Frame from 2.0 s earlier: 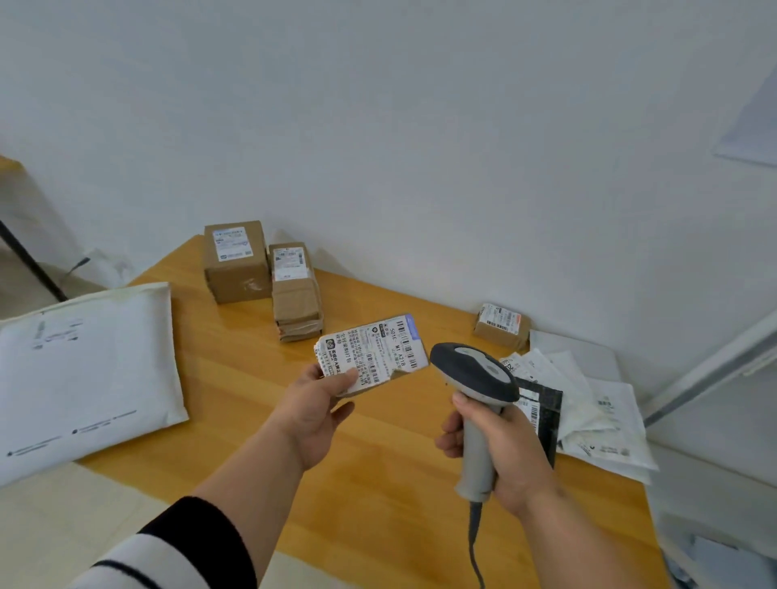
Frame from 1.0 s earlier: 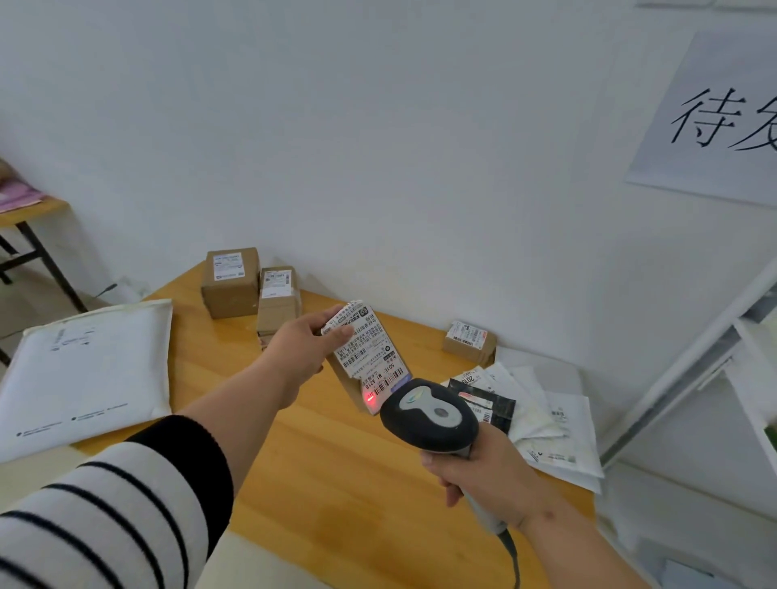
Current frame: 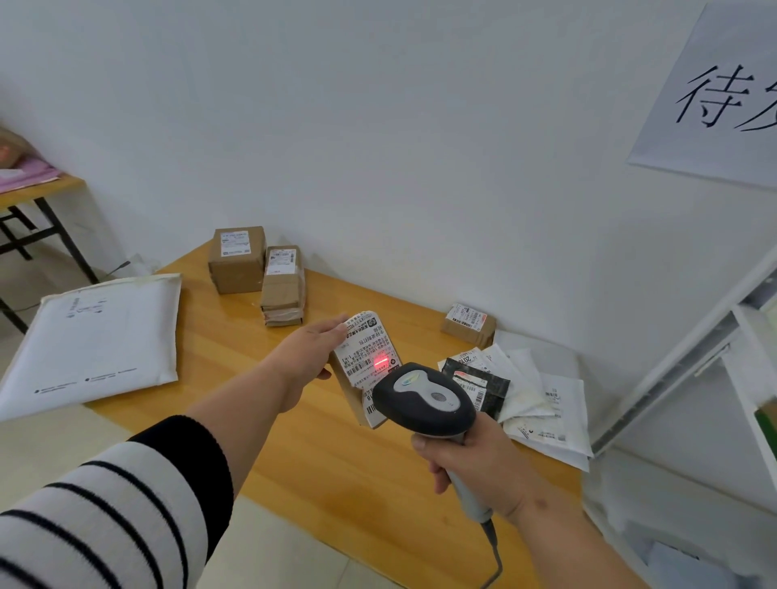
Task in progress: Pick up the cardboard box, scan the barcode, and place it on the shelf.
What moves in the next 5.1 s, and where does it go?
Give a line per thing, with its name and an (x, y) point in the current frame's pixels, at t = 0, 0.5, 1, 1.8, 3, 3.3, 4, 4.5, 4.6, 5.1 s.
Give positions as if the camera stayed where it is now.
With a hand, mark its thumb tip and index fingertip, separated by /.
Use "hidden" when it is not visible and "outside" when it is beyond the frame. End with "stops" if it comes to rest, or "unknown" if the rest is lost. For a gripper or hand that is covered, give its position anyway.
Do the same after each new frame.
handheld barcode scanner: (427, 409) (412, 445) (399, 581) hidden hidden hidden hidden hidden hidden outside
small flat cardboard box: (365, 366) (357, 384) (351, 455) outside hidden hidden outside outside outside hidden
left hand: (344, 325)/(349, 314) (332, 342)/(341, 330) (327, 401)/(343, 383) outside unknown
right hand: (411, 438)/(417, 445) (392, 481)/(403, 485) outside unknown

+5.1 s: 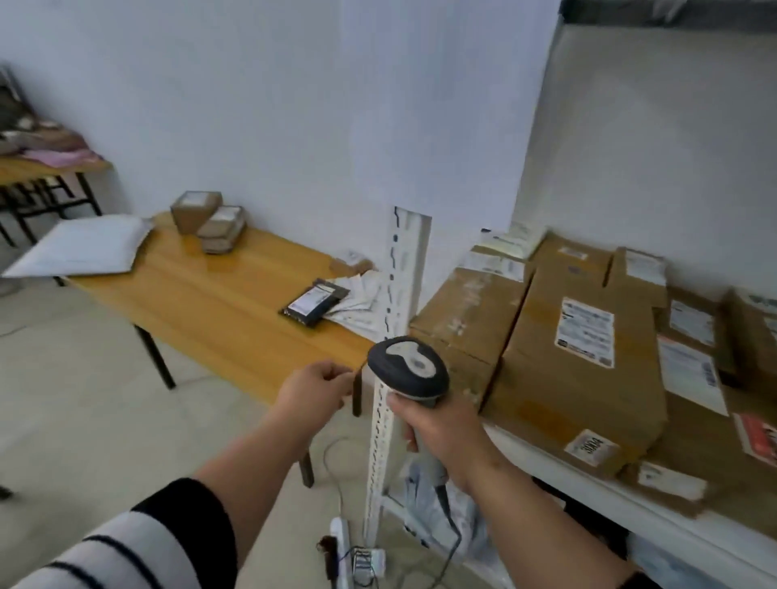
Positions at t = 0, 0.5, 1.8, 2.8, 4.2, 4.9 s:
handheld barcode scanner: (409, 378) (267, 283) (230, 217) (229, 233) (129, 172) (101, 185)
long narrow cardboard box: (222, 228) (222, 228) (222, 228) (211, 237) (168, 222) (159, 233)
left hand: (348, 373)/(355, 380) (190, 301)/(195, 305) (188, 221)/(187, 228) (194, 225)/(203, 238) (142, 242)/(143, 213) (122, 255)/(129, 225)
right hand: (386, 396)/(388, 398) (248, 296)/(255, 302) (217, 217)/(223, 224) (215, 232)/(223, 238) (107, 176)/(120, 190) (80, 191)/(92, 198)

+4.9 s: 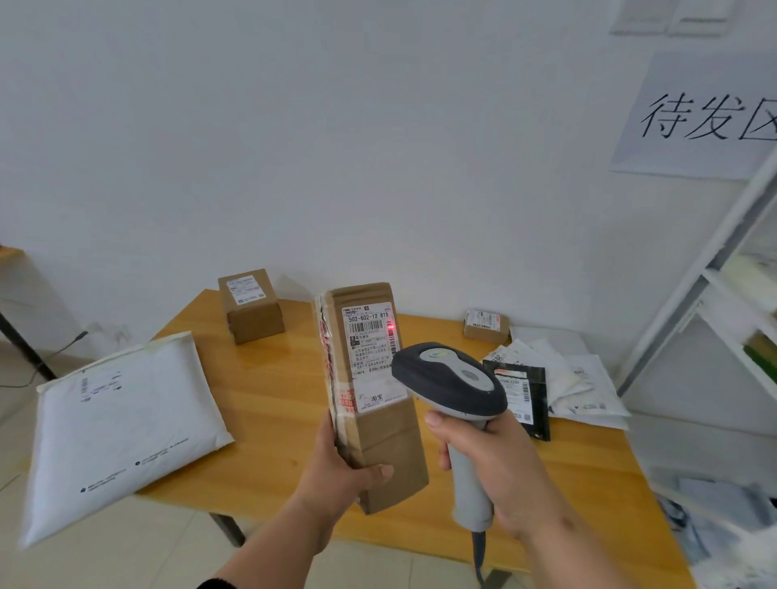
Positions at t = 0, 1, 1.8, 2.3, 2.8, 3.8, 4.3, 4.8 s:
handheld barcode scanner: (453, 392) outside hidden hidden outside outside outside outside
long narrow cardboard box: (373, 395) outside outside hidden outside outside outside outside
left hand: (392, 472)/(356, 408) outside outside outside outside outside outside outside
right hand: (427, 421)/(426, 420) outside unknown

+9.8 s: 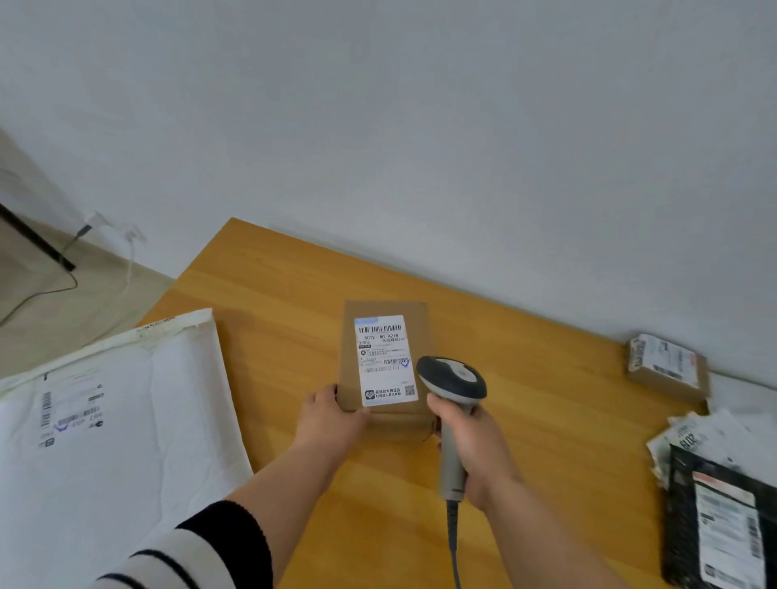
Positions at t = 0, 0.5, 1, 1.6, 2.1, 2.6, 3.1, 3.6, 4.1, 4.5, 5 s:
handheld barcode scanner: (452, 389) (561, 457) (728, 571) outside outside outside outside hidden hidden hidden hidden
wide blocky cardboard box: (387, 367) (469, 425) (507, 416) (541, 436) (523, 432) (530, 449) (642, 536) hidden hidden hidden hidden
left hand: (368, 408)/(340, 386) (459, 446)/(427, 431) (548, 571)/(439, 412) outside/(479, 425) outside/(438, 396) outside/(440, 398) outside/(521, 449) unknown
right hand: (426, 395)/(434, 393) (524, 463)/(534, 446) outside/(662, 537) outside outside outside outside unknown

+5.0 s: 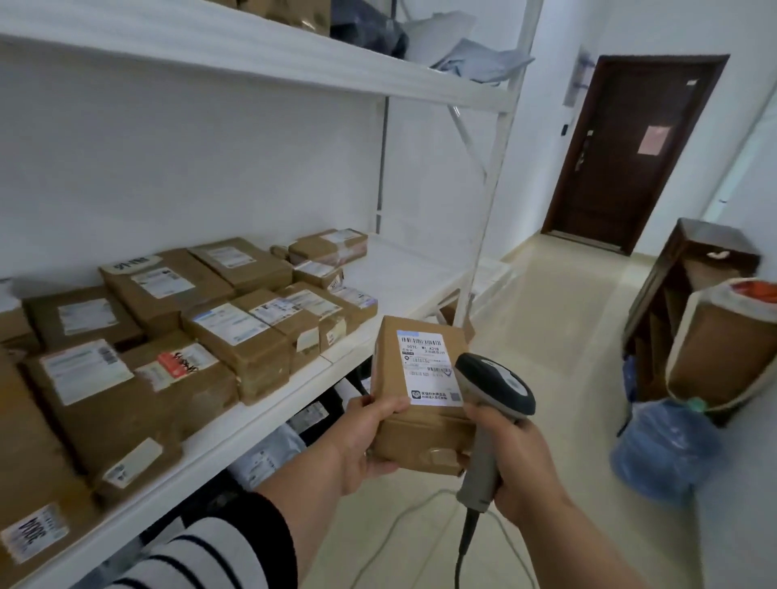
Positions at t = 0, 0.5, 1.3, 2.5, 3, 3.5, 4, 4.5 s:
handheld barcode scanner: (494, 393) (473, 282) (397, 242) (349, 288) (42, 563) hidden hidden hidden
wide blocky cardboard box: (422, 391) (428, 288) (377, 246) (398, 245) hidden hidden hidden hidden
left hand: (409, 400)/(389, 398) (424, 292)/(413, 299) (378, 260)/(357, 257) (307, 316)/(295, 308) outside unknown
right hand: (463, 409)/(465, 399) (456, 290)/(455, 287) (388, 250)/(387, 247) (340, 307)/(340, 304) outside unknown

